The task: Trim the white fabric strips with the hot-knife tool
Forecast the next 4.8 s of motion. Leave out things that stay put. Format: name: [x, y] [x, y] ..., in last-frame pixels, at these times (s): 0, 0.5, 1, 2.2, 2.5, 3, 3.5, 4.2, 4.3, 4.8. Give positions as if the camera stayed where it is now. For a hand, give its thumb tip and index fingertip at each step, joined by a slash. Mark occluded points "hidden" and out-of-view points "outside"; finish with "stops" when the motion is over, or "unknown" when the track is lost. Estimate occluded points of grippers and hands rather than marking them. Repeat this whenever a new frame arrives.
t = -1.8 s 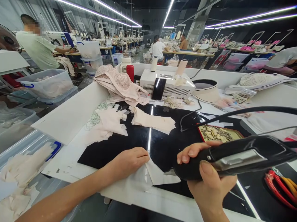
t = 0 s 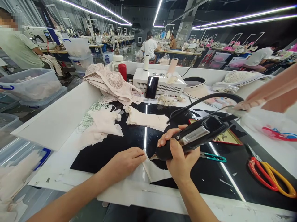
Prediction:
black hot-knife tool: [193, 137] [209, 143] [198, 141] [225, 151] [229, 155] [230, 154] [220, 153] [201, 147] [202, 146] [221, 131]
white fabric piece: [145, 171] [152, 172] [154, 172] [156, 174] [160, 174] [159, 176] [160, 176] [159, 176] [159, 175] [156, 171]
left hand: [141, 160]/[146, 159] [146, 166]/[152, 167] [145, 169]/[152, 167] [150, 170]/[156, 169] [155, 172]/[160, 171] [152, 175]/[159, 174] [151, 174]/[159, 174] [152, 173]/[158, 174] [151, 174]/[158, 174] [148, 161]/[150, 165]
right hand: [171, 136]/[180, 129] [184, 141]/[195, 132] [176, 140]/[186, 132] [198, 150]/[207, 141] [199, 156]/[211, 145] [198, 155]/[209, 144] [192, 152]/[202, 141] [180, 144]/[189, 137] [182, 146]/[191, 138] unknown

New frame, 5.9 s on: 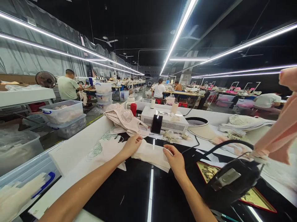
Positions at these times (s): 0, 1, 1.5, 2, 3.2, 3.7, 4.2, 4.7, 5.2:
white fabric piece: hidden [110, 156] [112, 156] [108, 156] [133, 211] [130, 209] [159, 202] [152, 206] [143, 210]
left hand: [140, 141]/[142, 141] [109, 150]/[104, 154] [109, 150]/[105, 154] [109, 146]/[106, 148] [143, 186]/[133, 196] [138, 183]/[130, 194] [154, 218]/[154, 204] outside/[155, 217] [135, 221]/[128, 218]
right hand: [164, 148]/[163, 147] [152, 184]/[150, 180] unknown

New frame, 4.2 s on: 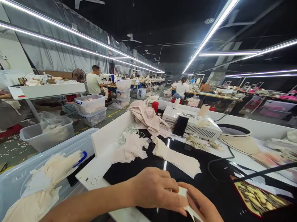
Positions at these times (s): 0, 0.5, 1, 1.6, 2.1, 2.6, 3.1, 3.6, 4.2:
black hot-knife tool: [284, 216] [284, 216] [284, 216] [284, 216] [284, 216] outside outside outside outside
white fabric piece: [185, 201] [175, 203] [165, 204] [163, 196] [159, 192] stops
left hand: [184, 214]/[182, 201] outside/[178, 214] [159, 211]/[151, 206] [168, 206]/[169, 212] outside outside outside outside outside
right hand: [181, 191]/[175, 186] [202, 203]/[182, 184] [201, 210]/[181, 190] [207, 221]/[184, 201] outside [261, 200]/[285, 181] outside/[264, 211] outside/[258, 210] outside/[257, 211]

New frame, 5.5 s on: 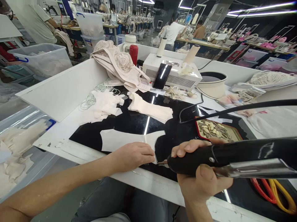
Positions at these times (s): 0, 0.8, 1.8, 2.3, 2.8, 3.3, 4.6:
black hot-knife tool: [239, 159] [242, 155] [239, 156] [237, 157] [266, 142] [245, 135] [244, 135]
white fabric piece: [131, 141] [131, 140] [131, 140] [132, 140] [128, 144] [123, 143] [123, 143]
left hand: [151, 158]/[155, 162] [150, 157]/[154, 162] [150, 158]/[155, 161] [145, 155]/[155, 159] [143, 161]/[152, 165] [157, 152]/[163, 151] [156, 151]/[162, 152]
right hand: [199, 160]/[212, 140] [205, 156]/[216, 139] [197, 154]/[212, 139] [190, 156]/[206, 140] [224, 138]/[239, 130] [211, 134]/[222, 124] [207, 133]/[219, 124]

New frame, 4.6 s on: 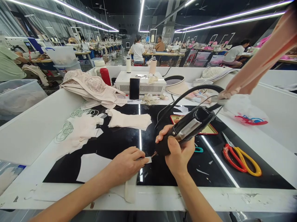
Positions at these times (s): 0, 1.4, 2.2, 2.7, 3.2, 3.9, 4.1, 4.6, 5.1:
black hot-knife tool: [185, 130] [183, 131] [187, 132] [186, 133] [186, 137] [186, 135] [187, 135] [185, 135] [173, 133]
left hand: [142, 162]/[149, 161] [142, 163]/[149, 162] [143, 163]/[150, 162] [141, 163]/[149, 162] [141, 163]/[150, 163] [138, 167]/[142, 168] [135, 166]/[140, 166] stops
right hand: [167, 135]/[175, 124] [164, 135]/[173, 125] [168, 136]/[177, 125] [168, 136]/[177, 127] [167, 141]/[176, 129] [165, 139]/[176, 127] [165, 139]/[175, 128] [165, 137]/[176, 127] [155, 138]/[164, 126]

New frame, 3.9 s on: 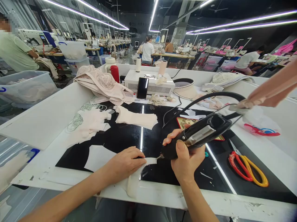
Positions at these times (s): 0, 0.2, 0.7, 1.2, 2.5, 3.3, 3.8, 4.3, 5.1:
black hot-knife tool: [197, 136] [197, 135] [196, 135] [184, 132] [194, 134] [194, 136] [189, 139] [193, 139] [204, 149]
white fabric piece: [112, 158] [112, 158] [112, 159] [112, 160] [114, 160] [113, 158] [113, 159] [113, 158] [119, 157]
left hand: [143, 163]/[146, 164] [140, 161]/[145, 162] [138, 160]/[144, 161] [138, 161]/[144, 161] [142, 161]/[149, 164] [141, 164]/[147, 165] [141, 163]/[148, 165] [140, 165]/[147, 164] [127, 169]/[139, 165]
right hand: [175, 138]/[186, 128] [175, 137]/[185, 128] [175, 136]/[187, 127] [165, 135]/[174, 125] [174, 136]/[185, 127] [174, 139]/[182, 128] [168, 142]/[176, 132] [173, 141]/[182, 131] [173, 149]/[187, 139]

